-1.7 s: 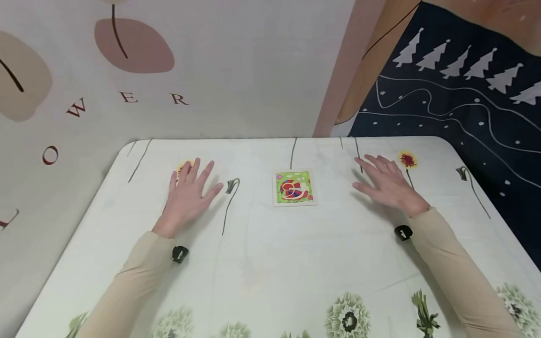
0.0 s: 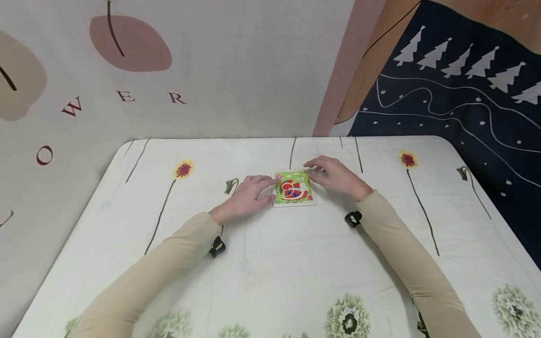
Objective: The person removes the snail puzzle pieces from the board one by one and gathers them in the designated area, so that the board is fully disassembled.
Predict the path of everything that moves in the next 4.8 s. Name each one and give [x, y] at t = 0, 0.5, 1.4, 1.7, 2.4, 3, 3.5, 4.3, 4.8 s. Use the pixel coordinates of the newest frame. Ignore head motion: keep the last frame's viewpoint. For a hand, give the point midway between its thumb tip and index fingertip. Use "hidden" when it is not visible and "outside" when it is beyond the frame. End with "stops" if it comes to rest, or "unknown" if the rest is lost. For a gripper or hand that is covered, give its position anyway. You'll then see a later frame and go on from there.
green puzzle piece with pink flower: [281, 177] [281, 177] [281, 177] [280, 178] [281, 178] [281, 178] [281, 176] [286, 175] [292, 172]
right hand: [300, 172] [294, 176] [273, 176] [271, 176] [272, 173] [274, 174] [274, 173] [280, 171] [287, 167]

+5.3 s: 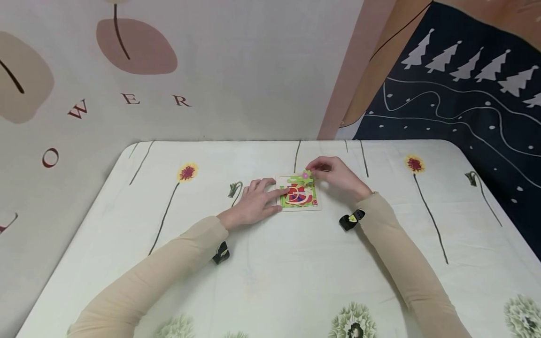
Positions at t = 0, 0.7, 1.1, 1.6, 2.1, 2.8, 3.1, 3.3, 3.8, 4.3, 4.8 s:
green puzzle piece with pink flower: [307, 177] [320, 178] [331, 180] [339, 182] [338, 185] [338, 185] [339, 186] [339, 186] [339, 186] [339, 186] hidden
left hand: [278, 199] [278, 199] [278, 199] [278, 199] [278, 199] [278, 199] [278, 199] [278, 199] [286, 197] stops
right hand: [302, 171] [316, 172] [325, 172] [333, 173] [333, 177] [334, 177] [334, 176] [333, 177] [325, 177] [315, 177] [300, 178]

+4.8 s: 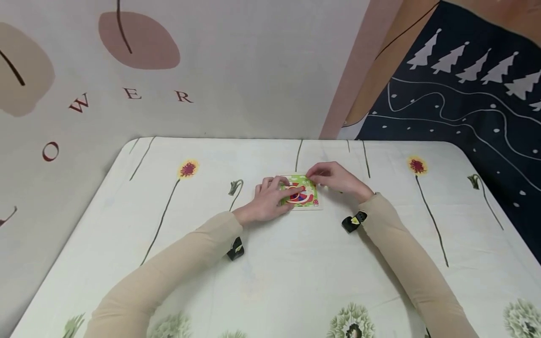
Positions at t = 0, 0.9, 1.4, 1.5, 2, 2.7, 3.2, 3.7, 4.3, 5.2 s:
green puzzle piece with red tab: [298, 179] [296, 180] [297, 180] [297, 180] [297, 177] [297, 177] [300, 176] [305, 176] [313, 178] [332, 181]
right hand: [302, 177] [286, 178] [286, 178] [287, 179] [288, 178] [289, 173] [294, 171] [298, 170] [306, 173] [326, 176]

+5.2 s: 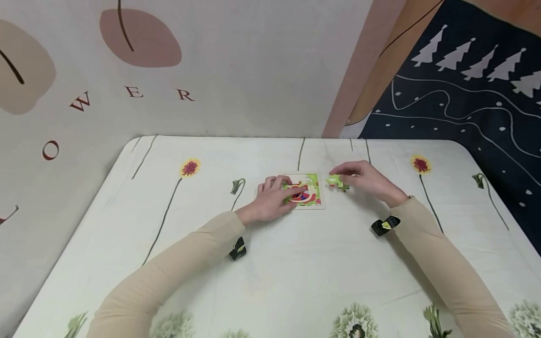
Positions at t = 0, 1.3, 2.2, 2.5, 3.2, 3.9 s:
green puzzle piece with red tab: [335, 180] [356, 181] stops
right hand: [328, 175] [349, 176] [350, 178] [349, 178] [349, 175] [333, 171]

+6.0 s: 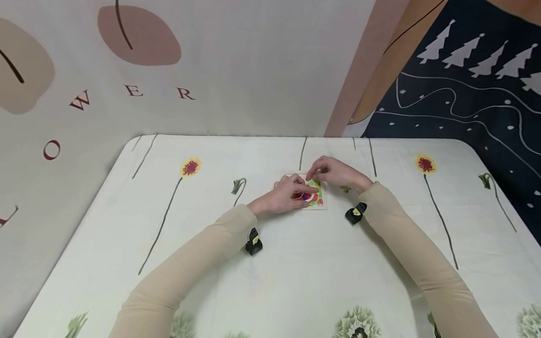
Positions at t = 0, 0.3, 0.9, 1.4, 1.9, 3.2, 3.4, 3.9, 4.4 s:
green corner puzzle piece with white spots: [315, 181] [315, 182] [316, 181] [316, 179] [322, 177] [356, 177] [362, 178] [374, 180] [379, 183]
right hand: [304, 178] [304, 178] [305, 178] [308, 172] [315, 170] [349, 170] [353, 170] [366, 172] [370, 176]

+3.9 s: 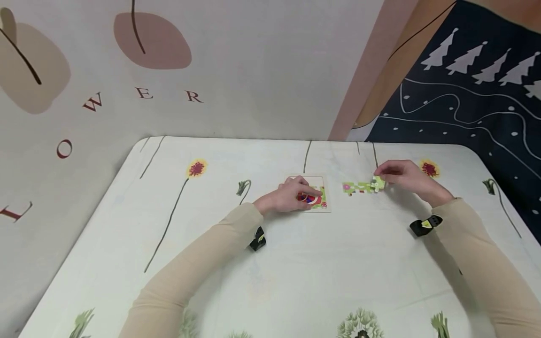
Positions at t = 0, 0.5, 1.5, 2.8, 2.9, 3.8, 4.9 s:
left hand: [309, 202] [309, 202] [301, 201] [292, 194] stops
right hand: [370, 175] [374, 179] [374, 177] [335, 185] [332, 186] [317, 189] [317, 191]

